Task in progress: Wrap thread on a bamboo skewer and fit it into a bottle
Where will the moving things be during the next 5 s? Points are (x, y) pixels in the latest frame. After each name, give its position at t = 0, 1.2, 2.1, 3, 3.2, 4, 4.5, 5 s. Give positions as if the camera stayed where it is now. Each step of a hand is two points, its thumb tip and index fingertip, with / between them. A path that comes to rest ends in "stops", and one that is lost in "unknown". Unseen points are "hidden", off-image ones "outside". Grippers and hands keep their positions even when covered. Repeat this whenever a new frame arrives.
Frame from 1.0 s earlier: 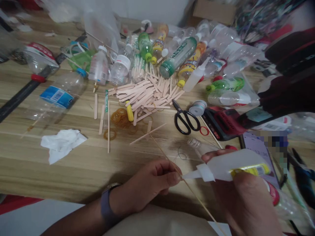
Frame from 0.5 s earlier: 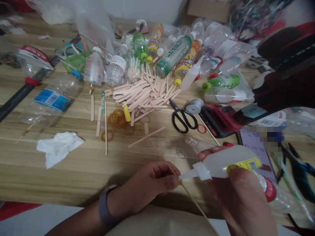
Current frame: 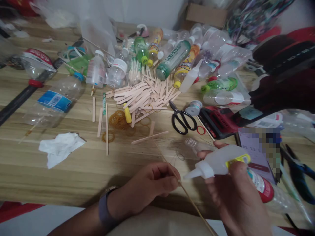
small glue bottle with yellow label: (221, 163) (180, 122) (166, 119) stops
bamboo skewer with wooden propeller blades: (180, 182) (157, 169) (164, 168) (163, 163) (165, 163) (165, 162) (164, 162) (155, 154)
length of thin pale thread: (179, 158) (167, 159) (170, 160) (171, 156) (171, 156) (174, 155) (169, 151) (154, 153)
left hand: (184, 182)/(177, 183) (153, 159)/(150, 165) (150, 151)/(150, 157) (148, 151)/(150, 153) (150, 152)/(152, 154) (155, 154)/(156, 158) (153, 153)/(154, 159) (150, 155)/(154, 157)
right hand: (231, 161)/(219, 146) (167, 130)/(172, 121) (178, 153)/(178, 135) (171, 180)/(169, 190) (172, 181)/(174, 193) (172, 177)/(179, 191) (172, 178)/(177, 182) (158, 154)/(154, 157)

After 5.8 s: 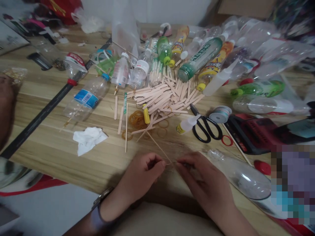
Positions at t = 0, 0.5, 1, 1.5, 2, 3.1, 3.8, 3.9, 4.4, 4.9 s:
bamboo skewer with wooden propeller blades: (173, 164) (170, 165) (172, 170) (168, 165) (166, 166) (168, 165) (170, 164) (170, 164) (173, 167) (172, 167)
length of thin pale thread: (170, 164) (168, 166) (165, 164) (164, 161) (164, 166) (167, 163) (169, 163) (170, 163) (178, 163) (172, 162)
left hand: (165, 161)/(163, 171) (170, 163)/(169, 172) (168, 166)/(166, 172) (163, 165)/(164, 169) (159, 166)/(164, 166) (165, 163)/(162, 167) stops
right hand: (179, 162)/(176, 166) (172, 173)/(165, 177) (166, 159)/(164, 163) (170, 161)/(168, 169) (170, 165)/(165, 174) (173, 163)/(169, 167) (178, 165)/(174, 167) (178, 165)/(174, 167) (187, 163)/(183, 166) (182, 163)/(179, 167)

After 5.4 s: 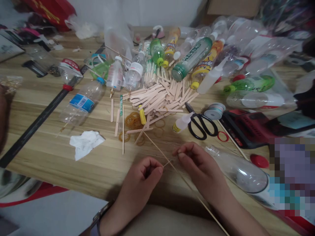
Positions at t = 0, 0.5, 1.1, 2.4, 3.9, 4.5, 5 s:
bamboo skewer with wooden propeller blades: (174, 167) (175, 168) (175, 171) (179, 155) (181, 167) (185, 167) (185, 167)
length of thin pale thread: (169, 163) (170, 166) (173, 159) (201, 189) (187, 162) (185, 158) (184, 157)
right hand: (180, 152)/(178, 156) (174, 154)/(179, 159) (178, 158)/(179, 163) (207, 216)/(194, 210) (192, 155)/(196, 166) (189, 146)/(194, 159) (187, 154)/(197, 170)

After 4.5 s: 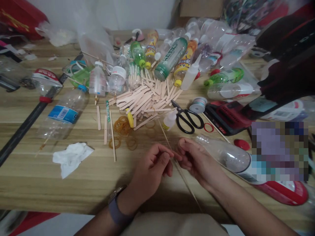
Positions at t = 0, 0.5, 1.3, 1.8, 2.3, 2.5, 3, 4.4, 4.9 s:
length of thin pale thread: (176, 155) (174, 154) (172, 151) (171, 152) (170, 154) (171, 156) (170, 156) stops
left hand: (169, 152)/(172, 158) (172, 154)/(172, 166) (168, 152)/(171, 154) (171, 155)/(172, 159) (170, 154)/(170, 156) (170, 155)/(171, 155) (168, 156)/(168, 154) (162, 156)/(165, 157) (164, 158)/(167, 160)
right hand: (178, 142)/(184, 154) (177, 151)/(187, 164) (181, 152)/(189, 166) (170, 153)/(176, 162) (171, 156)/(174, 163) (172, 157)/(174, 165) (171, 162)/(169, 158) (168, 162)/(163, 160) (172, 156)/(164, 157)

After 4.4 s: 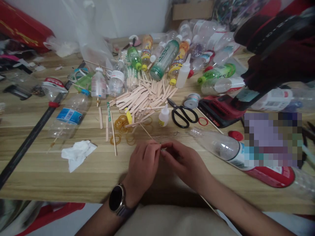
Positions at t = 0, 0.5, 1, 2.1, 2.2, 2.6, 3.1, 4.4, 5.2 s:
bamboo skewer with wooden propeller blades: (168, 156) (167, 155) (166, 155) (168, 160) (168, 161) (170, 160) (170, 164) (167, 167) (164, 167)
length of thin pale thread: (162, 149) (162, 148) (161, 150) (160, 146) (161, 147) (163, 150) (163, 155) (164, 159) (160, 159)
left hand: (156, 147)/(160, 148) (158, 148)/(162, 151) (156, 147)/(160, 151) (148, 147)/(150, 153) (148, 147)/(150, 153) (147, 148)/(149, 156) (153, 152)/(156, 161) (158, 155)/(161, 167) (153, 152)/(152, 165)
right hand: (163, 152)/(158, 151) (166, 147)/(159, 148) (163, 152)/(158, 150) (173, 140)/(170, 150) (172, 142)/(174, 155) (177, 140)/(180, 152) (169, 140)/(171, 155) (168, 161)/(174, 170) (162, 162)/(181, 161)

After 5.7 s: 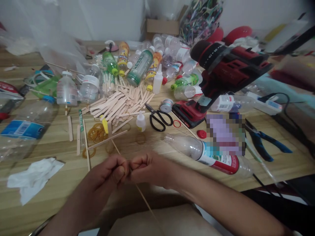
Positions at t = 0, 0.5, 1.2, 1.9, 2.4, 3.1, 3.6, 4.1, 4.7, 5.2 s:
bamboo skewer with wooden propeller blades: (132, 178) (133, 174) (146, 163) (143, 175) (145, 180) (148, 177) (149, 175) (148, 175) (150, 177) (150, 174)
length of thin pale thread: (128, 170) (129, 163) (135, 148) (146, 171) (149, 178) (153, 173) (154, 171) (155, 174) (158, 176) (157, 172)
left hand: (124, 164)/(120, 182) (127, 157)/(123, 172) (129, 152)/(135, 152) (140, 178)/(141, 183) (142, 187)/(140, 189) (145, 183)/(142, 187) (148, 180)/(144, 185) (148, 181)/(145, 184) (149, 187)/(145, 189) (147, 182)/(146, 184)
right hand: (126, 184)/(146, 173) (127, 172)/(146, 165) (134, 153)/(148, 147) (139, 180)/(159, 173) (143, 183)/(163, 185) (147, 175)/(166, 181) (150, 173)/(167, 180) (152, 174)/(169, 184) (155, 173)/(173, 188) (155, 170)/(171, 183)

